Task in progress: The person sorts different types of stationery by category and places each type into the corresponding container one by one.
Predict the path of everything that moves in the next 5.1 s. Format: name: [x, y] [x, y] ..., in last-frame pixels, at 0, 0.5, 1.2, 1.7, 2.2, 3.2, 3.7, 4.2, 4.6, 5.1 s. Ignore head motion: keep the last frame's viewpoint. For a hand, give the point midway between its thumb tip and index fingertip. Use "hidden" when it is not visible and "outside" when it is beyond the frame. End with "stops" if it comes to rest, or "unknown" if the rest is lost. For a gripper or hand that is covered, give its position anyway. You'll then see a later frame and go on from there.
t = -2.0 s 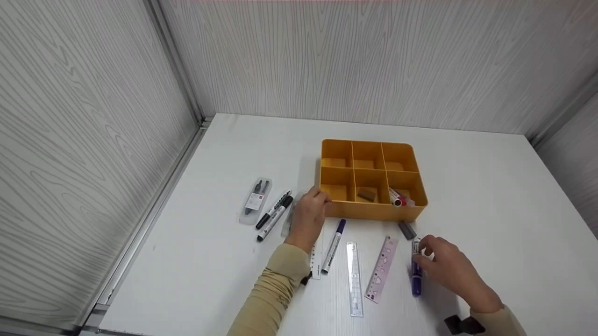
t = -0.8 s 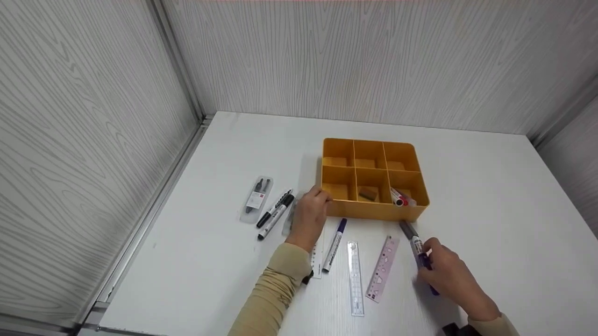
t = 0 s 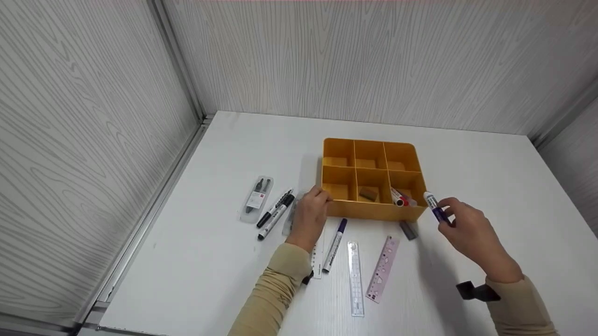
purple-capped white marker: [439, 212] [423, 195] [410, 197] [409, 196] [406, 193] [410, 196] stops
right hand: [435, 211] [422, 196] [410, 191] [409, 187] [405, 185] [429, 204] [417, 224] [403, 226] stops

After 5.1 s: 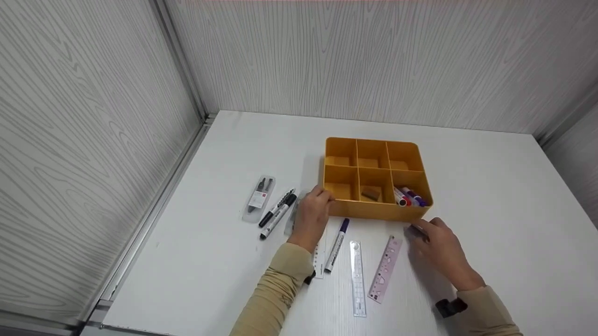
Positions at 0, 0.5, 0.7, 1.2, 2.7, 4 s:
gray eraser: [417, 231] [418, 232] [414, 229] [405, 212] [367, 193] [364, 195]
right hand: [409, 226] [408, 225] [404, 223] [395, 206] [360, 194] [360, 187]

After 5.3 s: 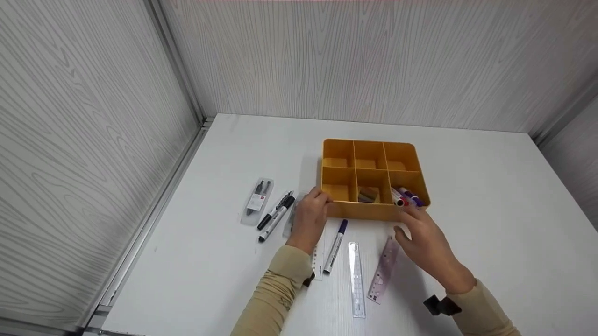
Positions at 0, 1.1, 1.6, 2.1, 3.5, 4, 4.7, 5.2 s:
pink patterned ruler: [383, 270] [390, 264] [388, 256] [388, 247] [353, 196] [339, 196] stops
right hand: [389, 222] [380, 257] [386, 248] [385, 241] [344, 198] [340, 195] [337, 190] [334, 191]

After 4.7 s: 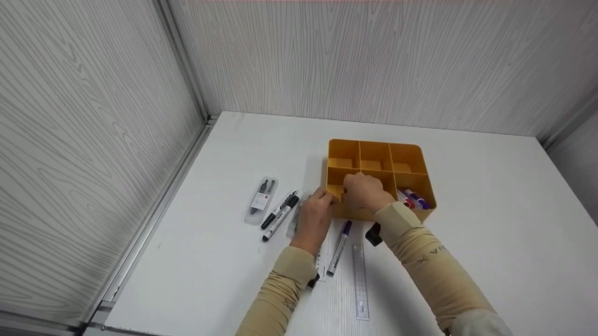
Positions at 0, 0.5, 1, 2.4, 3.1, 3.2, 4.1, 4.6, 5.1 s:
left hand: [333, 197] [332, 197] [332, 196] [334, 197] [334, 198] [334, 198] [340, 229] [338, 239] [340, 242]
right hand: [342, 191] [340, 192] [342, 185] [427, 204] stops

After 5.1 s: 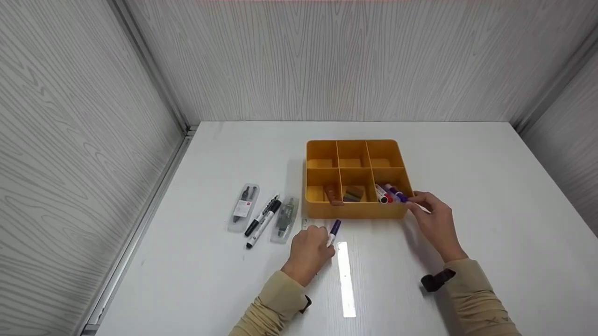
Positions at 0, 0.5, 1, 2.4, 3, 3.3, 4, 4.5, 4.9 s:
purple-capped white marker: [330, 242] [350, 238] [377, 202] hidden hidden hidden [400, 193] stops
left hand: [323, 242] [345, 236] [374, 198] [404, 185] [402, 195] [401, 195] [394, 178] [362, 182] [353, 208]

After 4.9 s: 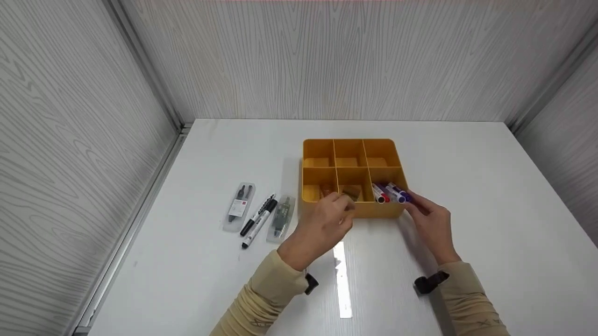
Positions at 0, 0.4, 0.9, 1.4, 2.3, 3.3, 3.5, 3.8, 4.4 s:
clear plastic ruler: [342, 279] [342, 279] [343, 283] [346, 265] [343, 271] [328, 198] [323, 186] [324, 179] hidden
left hand: [349, 209] [343, 241] [341, 266] [339, 265] [337, 266] [328, 190] [323, 184] [316, 185] [317, 184]

